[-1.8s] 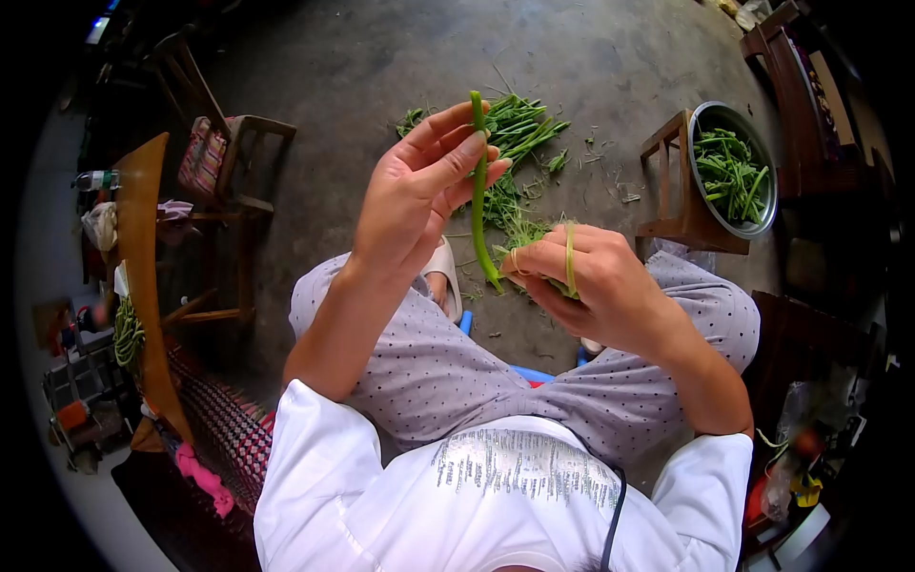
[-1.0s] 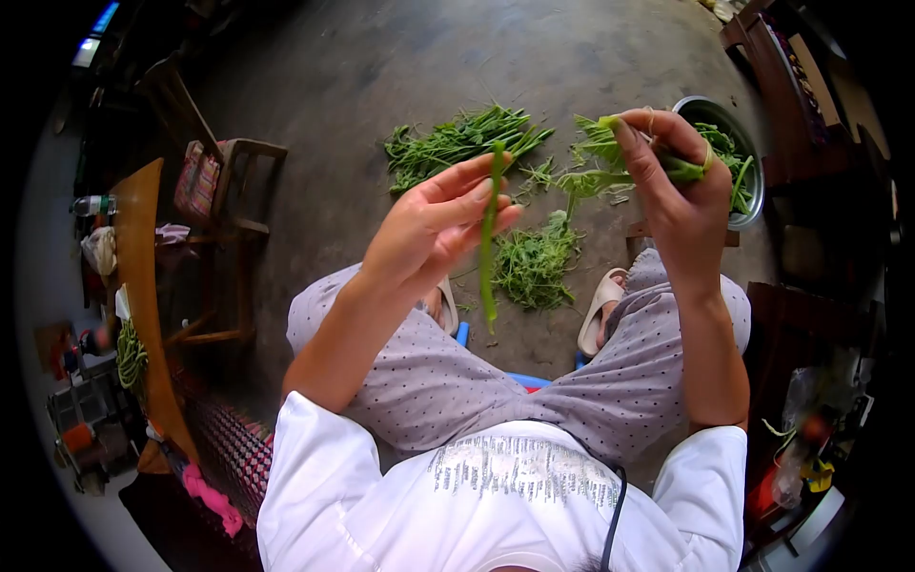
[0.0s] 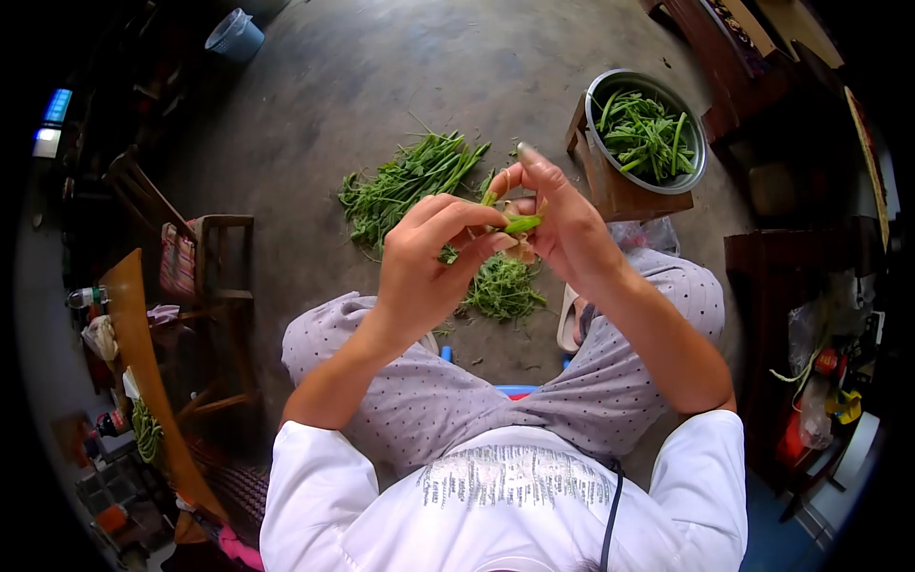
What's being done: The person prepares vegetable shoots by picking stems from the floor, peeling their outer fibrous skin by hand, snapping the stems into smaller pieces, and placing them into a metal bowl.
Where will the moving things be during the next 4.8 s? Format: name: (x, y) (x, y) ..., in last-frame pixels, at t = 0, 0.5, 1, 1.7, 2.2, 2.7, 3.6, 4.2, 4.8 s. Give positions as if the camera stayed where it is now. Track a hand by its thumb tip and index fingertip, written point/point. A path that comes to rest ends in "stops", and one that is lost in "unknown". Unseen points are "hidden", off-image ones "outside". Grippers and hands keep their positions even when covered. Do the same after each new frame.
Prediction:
short leafy vegetable shoot: (518, 225) (422, 229) (397, 229) (411, 238) (374, 193) (264, 217) (430, 244) (324, 237) (375, 232)
left hand: (502, 239)/(498, 220) (410, 225)/(423, 207) (378, 216)/(404, 197) (403, 220)/(425, 206) (342, 175)/(360, 158) (219, 194)/(228, 181) (455, 255)/(474, 248) (297, 201)/(317, 196) (338, 200)/(366, 187)
right hand: (524, 158)/(500, 193) (491, 141)/(458, 172) (468, 134)/(448, 167) (479, 104)/(445, 135) (425, 126)/(420, 176) (463, 114)/(473, 162) (471, 175)/(467, 170) (590, 185)/(572, 174) (443, 289)/(438, 276)

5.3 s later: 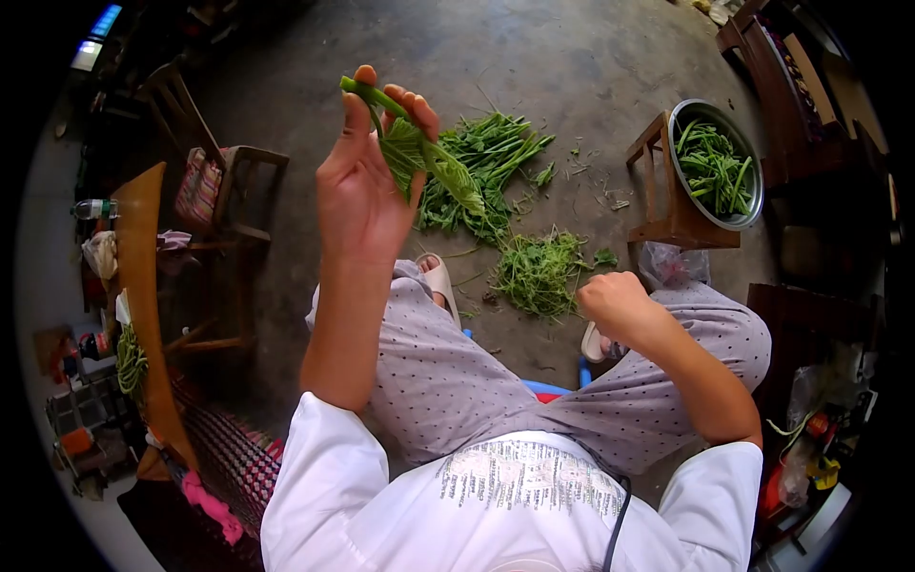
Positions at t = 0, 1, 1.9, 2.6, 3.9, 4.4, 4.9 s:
short leafy vegetable shoot: (407, 136) (480, 178) (601, 199) (575, 169) (574, 163) (580, 159) (585, 156)
left hand: (338, 105)/(369, 73) (434, 122)/(467, 92) (592, 194)/(589, 171) (569, 190)/(578, 169) (561, 164)/(563, 148) (557, 171)/(558, 158) (565, 169)/(564, 156)
right hand: (603, 318)/(592, 301) (518, 265)/(493, 244) (630, 193)/(614, 178) (599, 193)/(594, 181) (591, 178)/(591, 165) (588, 178)/(593, 170) (586, 177)/(597, 168)

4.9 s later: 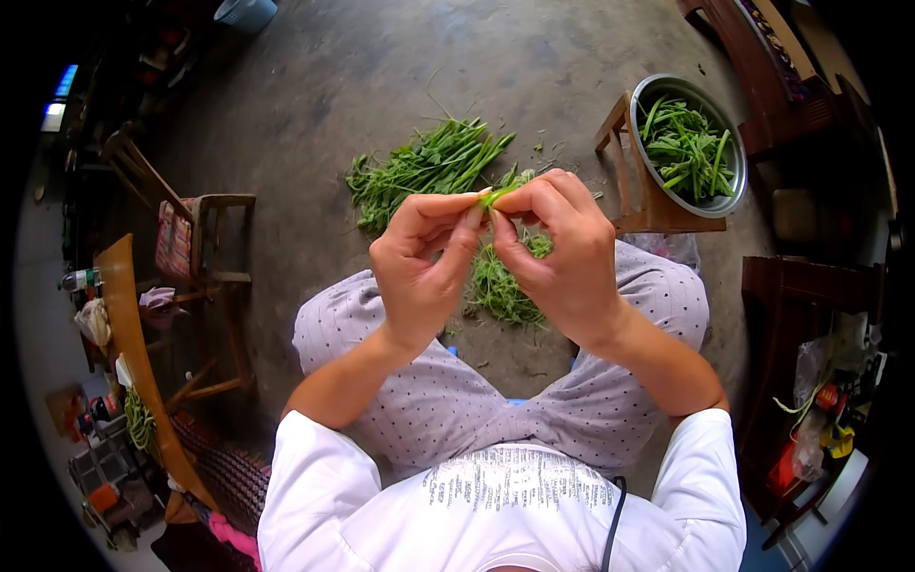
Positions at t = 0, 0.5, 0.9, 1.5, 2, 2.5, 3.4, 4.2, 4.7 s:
short leafy vegetable shoot: (497, 196) (487, 191) (476, 180) (325, 249) (437, 232) (421, 235) (394, 241) (419, 252) (659, 133)
small thin leaf stalk: hidden hidden hidden (570, 165) (494, 213) (486, 207) (381, 152) (455, 192) (721, 75)
left hand: (475, 216)/(473, 199) (457, 196)/(463, 183) (410, 181)/(416, 164) (302, 179)/(317, 167) (477, 215)/(473, 205) (467, 206)/(467, 200) (380, 155)/(387, 149) (424, 170)/(434, 167) (719, 92)/(705, 70)
right hand: (503, 220)/(512, 210) (513, 207)/(514, 193) (548, 172)/(542, 165) (595, 169)/(584, 166) (499, 214)/(496, 209) (494, 209)/(493, 207) (539, 246)/(539, 237) (482, 199)/(473, 204) (536, 238)/(537, 235)

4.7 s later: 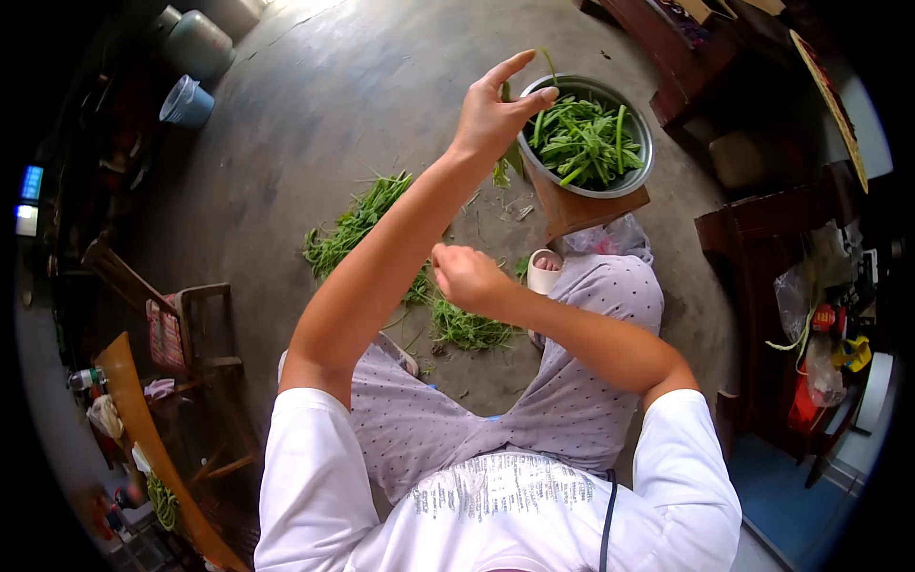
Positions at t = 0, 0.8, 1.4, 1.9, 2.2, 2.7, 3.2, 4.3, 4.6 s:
short leafy vegetable shoot: (508, 143) (365, 244) (346, 255) (343, 239) (351, 234) (362, 230) (357, 233) (329, 251) (333, 258)
left hand: (547, 82)/(537, 67) (348, 243)/(354, 213) (331, 249)/(345, 232) (332, 251)/(329, 237) (343, 255)/(339, 239) (349, 256)/(344, 245) (330, 251)/(328, 242) (295, 263)/(295, 250) (300, 264)/(296, 246)
right hand: (445, 268)/(447, 265) (398, 236)/(395, 219) (366, 249)/(358, 242) (358, 252)/(360, 240) (357, 248)/(360, 243) (365, 251)/(373, 246) (378, 234)/(378, 228) (372, 267)/(367, 252) (382, 254)/(371, 246)

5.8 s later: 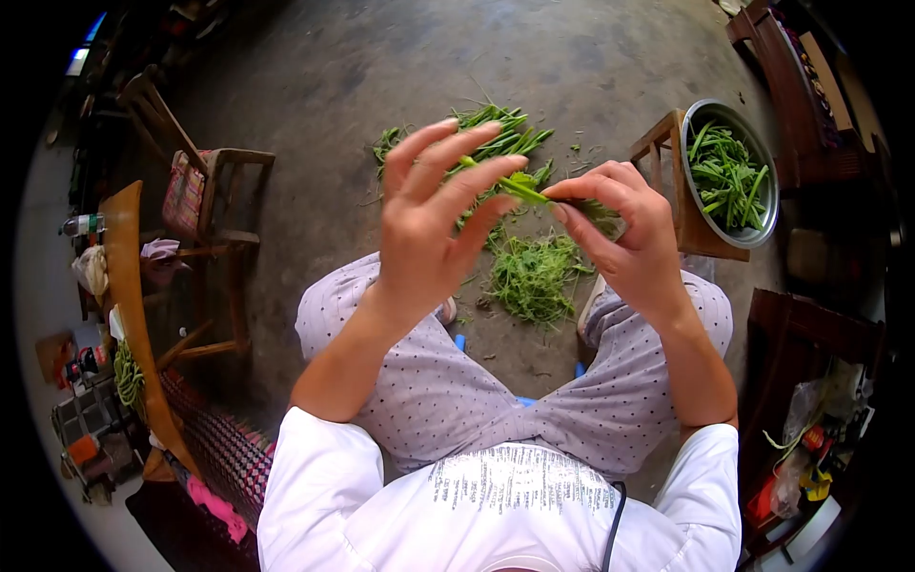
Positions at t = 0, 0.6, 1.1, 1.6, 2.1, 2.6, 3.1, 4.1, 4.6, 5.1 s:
short leafy vegetable shoot: (526, 192) (556, 195) (568, 186) (544, 190) (487, 163) (392, 125) (517, 204) (514, 190) (480, 166) (735, 161)
left hand: (495, 185)/(502, 151) (520, 199)/(534, 175) (543, 194)/(547, 163) (523, 157)/(539, 144) (439, 121)/(456, 105) (365, 105)/(376, 92) (541, 224)/(527, 198) (491, 169)/(503, 158) (440, 154)/(463, 141) (754, 134)/(728, 124)
right hand: (560, 215)/(559, 195) (571, 215)/(579, 199) (573, 210)/(588, 197) (565, 207)/(577, 196) (545, 226)/(536, 191) (529, 252)/(519, 231) (531, 225)/(530, 169) (630, 200)/(618, 193) (553, 271)/(562, 263) (530, 277)/(523, 250)

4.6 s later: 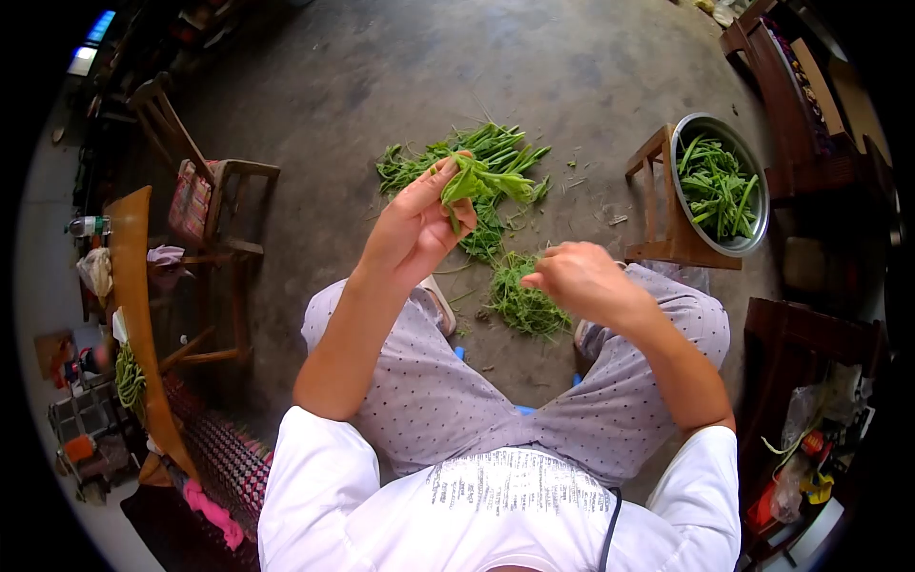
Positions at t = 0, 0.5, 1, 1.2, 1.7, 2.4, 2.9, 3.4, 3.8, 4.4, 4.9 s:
short leafy vegetable shoot: (479, 182) (722, 172) hidden hidden hidden hidden hidden hidden hidden hidden hidden
long leafy shoot with tendril: hidden hidden (481, 184) (490, 175) (495, 180) (502, 163) (491, 222) (472, 201) (460, 205) (460, 198) (455, 207)
left hand: (443, 171)/(464, 159) (739, 145)/(715, 136) (490, 191)/(485, 181) (499, 185)/(493, 177) (501, 197)/(497, 184) (505, 137)/(502, 138) (499, 210)/(493, 204) (468, 206)/(478, 185) (466, 210)/(476, 190) (445, 199)/(455, 178) (459, 207)/(471, 192)
right hand: (547, 281)/(556, 273) (526, 286)/(519, 262) (559, 291)/(551, 268) (558, 292)/(555, 272) (556, 273)/(549, 258) (594, 138)/(596, 132) (547, 222)/(548, 202) (579, 205)/(564, 175) (566, 219)/(564, 198) (582, 220)/(569, 189) (568, 227)/(561, 208)

